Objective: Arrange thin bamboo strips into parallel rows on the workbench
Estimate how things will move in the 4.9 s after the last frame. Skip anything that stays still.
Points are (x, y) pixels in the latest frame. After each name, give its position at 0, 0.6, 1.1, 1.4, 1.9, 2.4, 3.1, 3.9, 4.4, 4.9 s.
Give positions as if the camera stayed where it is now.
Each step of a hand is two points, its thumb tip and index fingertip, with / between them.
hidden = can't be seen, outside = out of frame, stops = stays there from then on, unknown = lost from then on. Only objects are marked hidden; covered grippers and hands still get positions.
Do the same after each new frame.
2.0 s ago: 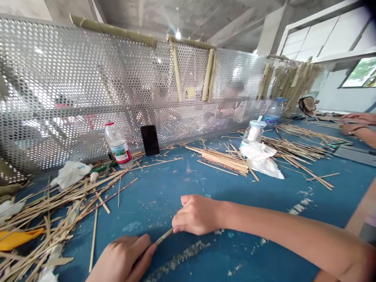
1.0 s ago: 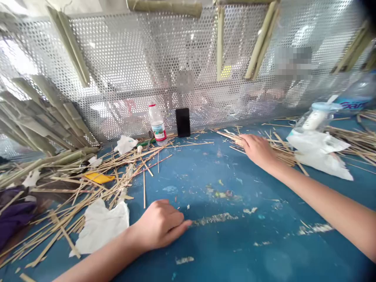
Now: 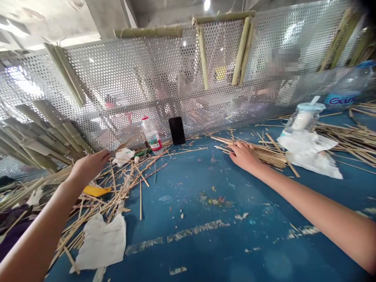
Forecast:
reddish mottled bamboo strip: (120, 146) (199, 160) (189, 175) (189, 176) (183, 179) (186, 177) (182, 178) stops
long wide pale bamboo strip: hidden (197, 163) (185, 180) (187, 180) (187, 180) (187, 180) (187, 180) (190, 180) (185, 182) (189, 186)
left hand: (111, 156)/(109, 159) (180, 169)/(179, 164) (165, 184)/(167, 180) (162, 181)/(162, 180) (153, 178)/(155, 176) (157, 183)/(160, 179) (166, 194)/(164, 193) (165, 196)/(164, 196) (168, 187)/(164, 191) (171, 191)/(167, 199)
right hand: (232, 152)/(229, 148) (231, 149)/(227, 148) (217, 163)/(212, 160) (219, 163)/(216, 165) (223, 158)/(218, 158) (217, 165)/(213, 167) (226, 159)/(222, 161) (214, 172)/(210, 172) (187, 185)/(187, 184) (194, 186)/(192, 186)

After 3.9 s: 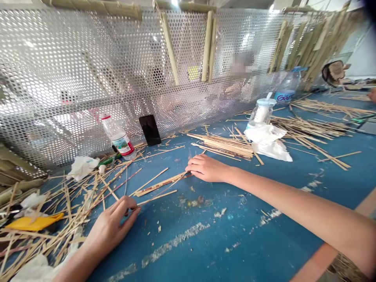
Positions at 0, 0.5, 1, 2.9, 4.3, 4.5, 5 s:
reddish mottled bamboo strip: (160, 185) (160, 185) (160, 185) (160, 185) (160, 185) (160, 185) (181, 175)
long wide pale bamboo strip: (166, 186) (159, 190) (165, 194) (166, 208) (192, 128) (209, 104) (219, 109)
left hand: (137, 212)/(136, 212) (138, 201)/(135, 206) (142, 205)/(139, 215) (44, 190)/(12, 182) (175, 194)/(166, 175) (166, 185)/(161, 177) (157, 180)/(155, 181)
right hand: (192, 172)/(187, 173) (162, 194)/(162, 191) (170, 194)/(168, 193) (172, 203)/(164, 204) (194, 129)/(193, 131) (208, 107)/(208, 109) (218, 111)/(214, 112)

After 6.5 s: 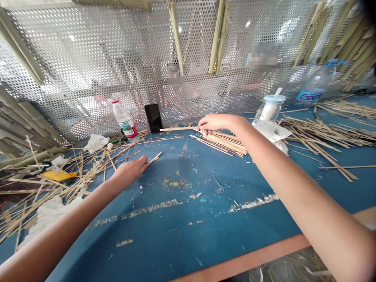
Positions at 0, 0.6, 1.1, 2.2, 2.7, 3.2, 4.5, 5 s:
long wide pale bamboo strip: (194, 128) (208, 113) (208, 113) (157, 160) (160, 159) (158, 159) stops
left hand: (150, 164)/(146, 166) (190, 147)/(188, 147) (198, 133)/(196, 133) (138, 167)/(139, 167) (135, 167)/(142, 167) (139, 169)/(140, 168) (136, 164)/(137, 166) (138, 167)/(136, 169)
right hand: (202, 131)/(202, 135) (216, 116)/(215, 121) (216, 116)/(215, 121) (180, 155)/(179, 158) (181, 153)/(182, 154) (180, 154)/(181, 156) (182, 154)/(184, 156) (182, 155)/(185, 157)

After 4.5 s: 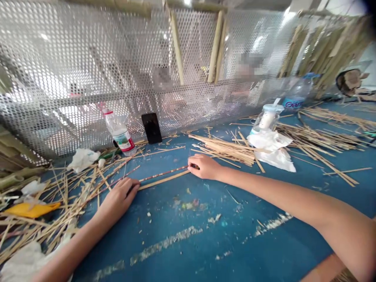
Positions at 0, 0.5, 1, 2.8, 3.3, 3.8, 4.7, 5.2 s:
long wide pale bamboo strip: (165, 179) (164, 180) (163, 180) (178, 197) stops
pale bamboo strip with red mark: hidden hidden hidden hidden (217, 138) (218, 146) (178, 199) (168, 179)
left hand: (140, 187)/(140, 187) (141, 189)/(139, 191) (135, 190)/(135, 190) (138, 192)/(139, 190) (139, 189)/(140, 191) (142, 195)/(144, 185) (157, 213)/(162, 209) (143, 187)/(141, 195)
right hand: (189, 169)/(192, 171) (190, 170)/(194, 172) (192, 173)/(193, 174) (214, 147)/(214, 148) (210, 129)/(210, 129) (207, 127)/(207, 127) (180, 194)/(178, 198) (191, 162)/(190, 162)

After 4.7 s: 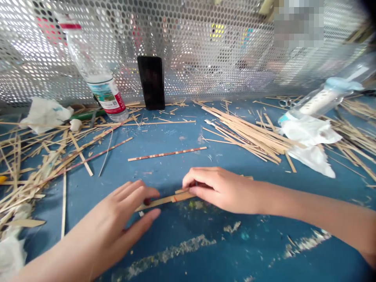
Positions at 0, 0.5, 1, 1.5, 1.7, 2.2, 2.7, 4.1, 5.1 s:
reddish mottled bamboo strip: (168, 154) (168, 154) (168, 154) (168, 154) (168, 154) (178, 171) (175, 174) stops
pale bamboo strip with red mark: (185, 196) (170, 162) (168, 165) (162, 147) (163, 145) (164, 147) (171, 162) stops
left hand: (153, 213)/(160, 205) (132, 170)/(130, 178) (137, 178)/(133, 174) (131, 149)/(129, 150) (134, 162)/(135, 158) (139, 174)/(138, 175) (138, 179)/(137, 178) (136, 169)/(137, 168) (134, 161)/(130, 164)
right hand: (190, 190)/(185, 193) (208, 143)/(205, 142) (201, 159)/(201, 157) (193, 142)/(194, 139) (193, 143)/(193, 142) (196, 144)/(194, 143) (204, 154)/(200, 152) (208, 157)/(201, 150) (201, 144)/(198, 148)

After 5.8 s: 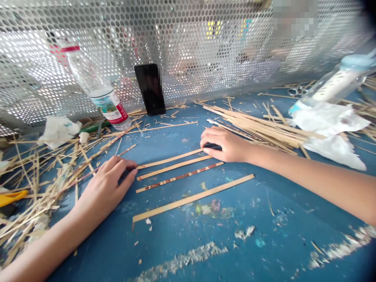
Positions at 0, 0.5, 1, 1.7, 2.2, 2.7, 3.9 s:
pale flat bamboo strip: hidden hidden hidden (229, 188) (211, 207) (155, 148) (171, 152)
left hand: (138, 171)/(137, 167) (136, 172)/(135, 166) (135, 172)/(136, 168) (170, 241)/(166, 218) (171, 237)/(173, 244) (123, 160)/(125, 170) (130, 165)/(134, 161)
right hand: (205, 149)/(204, 151) (211, 137)/(208, 137) (235, 117)/(236, 119) (201, 229)/(191, 227) (199, 225)/(187, 232) (219, 126)/(216, 125) (206, 140)/(204, 143)

